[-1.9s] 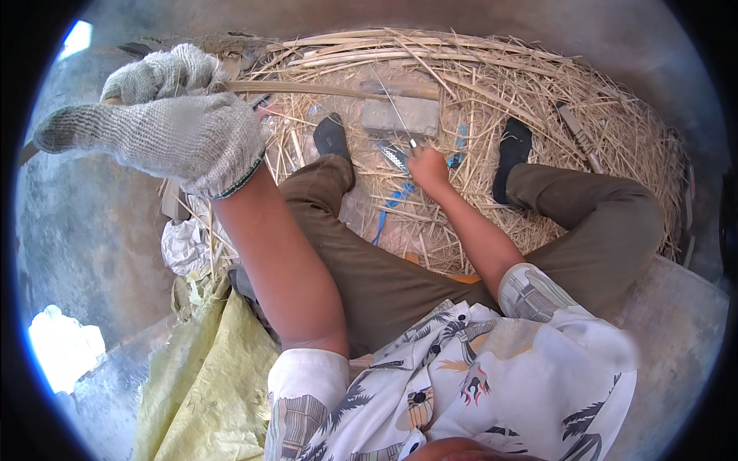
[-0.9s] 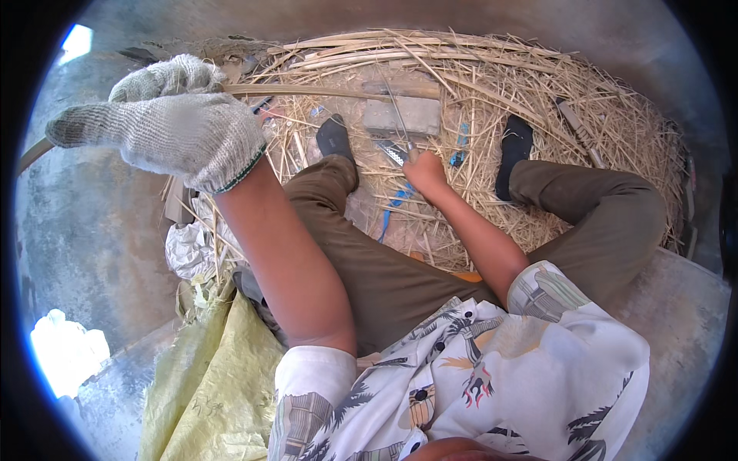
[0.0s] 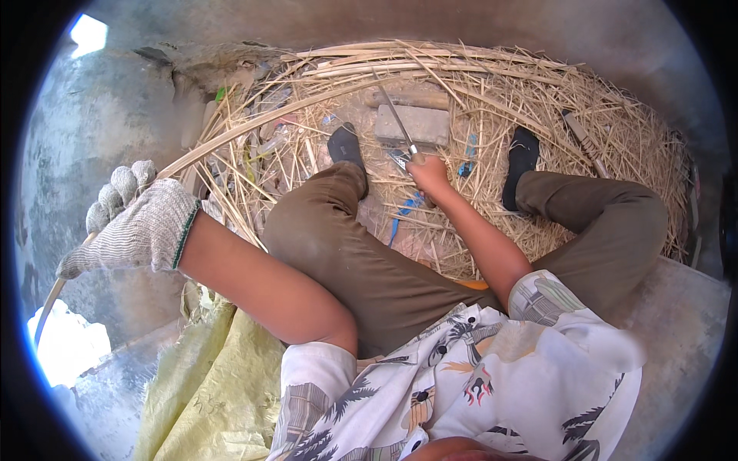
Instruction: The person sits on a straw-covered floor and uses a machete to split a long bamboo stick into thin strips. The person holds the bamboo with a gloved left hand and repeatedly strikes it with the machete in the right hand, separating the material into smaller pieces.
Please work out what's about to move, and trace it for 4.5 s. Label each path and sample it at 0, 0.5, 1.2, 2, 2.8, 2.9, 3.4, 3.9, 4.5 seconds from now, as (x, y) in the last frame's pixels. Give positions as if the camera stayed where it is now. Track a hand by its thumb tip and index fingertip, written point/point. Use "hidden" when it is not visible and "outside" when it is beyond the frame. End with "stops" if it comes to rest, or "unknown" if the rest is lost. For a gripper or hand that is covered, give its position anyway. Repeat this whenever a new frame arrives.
long bamboo strip: (208, 148) (220, 134) (124, 111) (263, 95) (273, 79) (267, 85) stops
machete with wooden handle: (395, 115) (416, 107) (421, 68) (414, 153) (407, 133) (406, 146) (405, 146) (427, 126) (418, 130)
left hand: (74, 290)/(111, 226) (86, 233)/(136, 153) (80, 161)/(168, 104) (107, 88)/(140, 74) (121, 63)/(141, 57) (144, 60)/(127, 70) (108, 81)/(136, 64) (111, 102)/(132, 68) (111, 116)/(136, 66)
right hand: (409, 165)/(416, 172) (419, 154)/(429, 156) (428, 129)/(438, 133) (425, 207)/(430, 212) (422, 193)/(426, 201) (422, 197)/(427, 205) (426, 198)/(431, 205) (431, 188)/(433, 195) (428, 186)/(429, 193)

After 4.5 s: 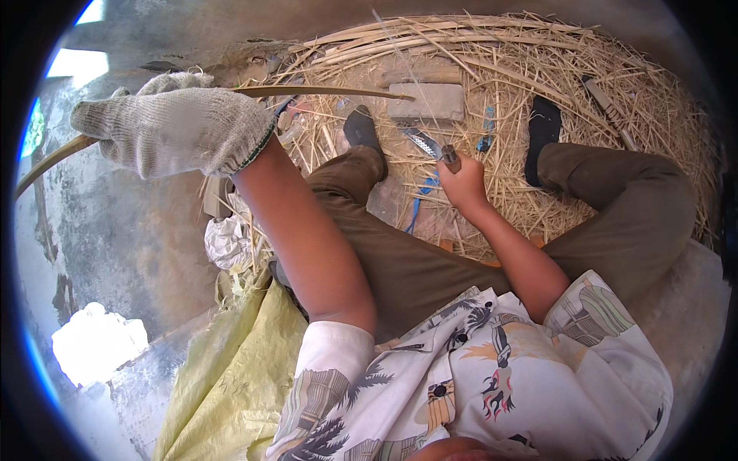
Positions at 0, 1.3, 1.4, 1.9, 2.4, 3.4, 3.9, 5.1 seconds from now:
machete with wooden handle: (427, 107) (422, 123) (423, 124) (421, 122) (430, 119) (427, 116) (424, 95) (428, 124)
left hand: (115, 145)/(128, 97) (96, 142)/(131, 91) (96, 153)/(126, 97) (91, 162)/(144, 107) (106, 174)/(122, 118) (98, 137)/(132, 91) (104, 136)/(135, 95) (107, 145)/(122, 92)
right hand: (441, 164)/(445, 170) (445, 179)/(450, 186) (441, 177)/(445, 186) (443, 177)/(449, 183) (434, 173)/(443, 176) (441, 169)/(446, 176) (439, 158)/(446, 167) (436, 177)/(442, 184)

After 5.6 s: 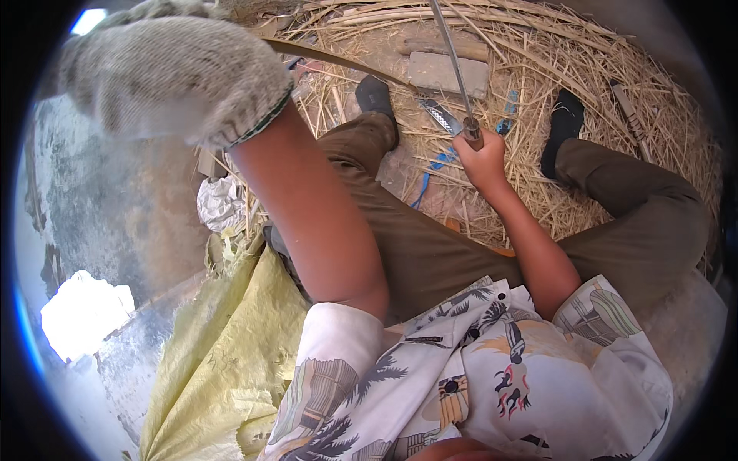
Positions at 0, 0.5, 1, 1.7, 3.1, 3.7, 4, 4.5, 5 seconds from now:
long bamboo strip: (280, 46) (290, 29) (264, 33) (256, 27) (268, 21) (272, 21) (272, 15) (272, 16) (261, 23)
machete with wooden handle: (459, 87) (461, 77) (463, 107) (459, 74) (452, 94) (453, 90) (453, 87) (451, 81) (456, 72)
left hand: (95, 76)/(117, 31) (109, 80)/(117, 38) (96, 108)/(110, 49) (58, 120)/(118, 64) (57, 123)/(139, 47) (51, 127)/(138, 55) (54, 117)/(138, 52) (55, 139)/(143, 38) (65, 117)/(131, 55)

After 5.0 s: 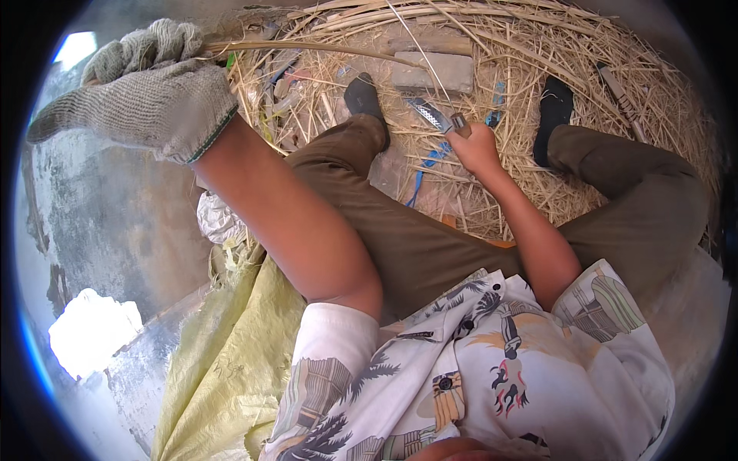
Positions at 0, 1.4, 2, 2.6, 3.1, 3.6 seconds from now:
long bamboo strip: (229, 46) (198, 118) (204, 134) (278, 24) (274, 31) (246, 60)
machete with wooden handle: (432, 70) (442, 55) (515, 68) (440, 89) (443, 102) (430, 99)
left hand: (56, 153)/(111, 91) (54, 322)/(78, 300) (86, 380)/(101, 351) (66, 106)/(158, 49) (66, 121)/(159, 41) (110, 126)/(149, 98)
right hand: (451, 139)/(455, 150) (445, 126)/(449, 137) (488, 108)/(488, 118) (450, 145)/(453, 157) (453, 155)/(456, 166) (445, 151)/(450, 158)

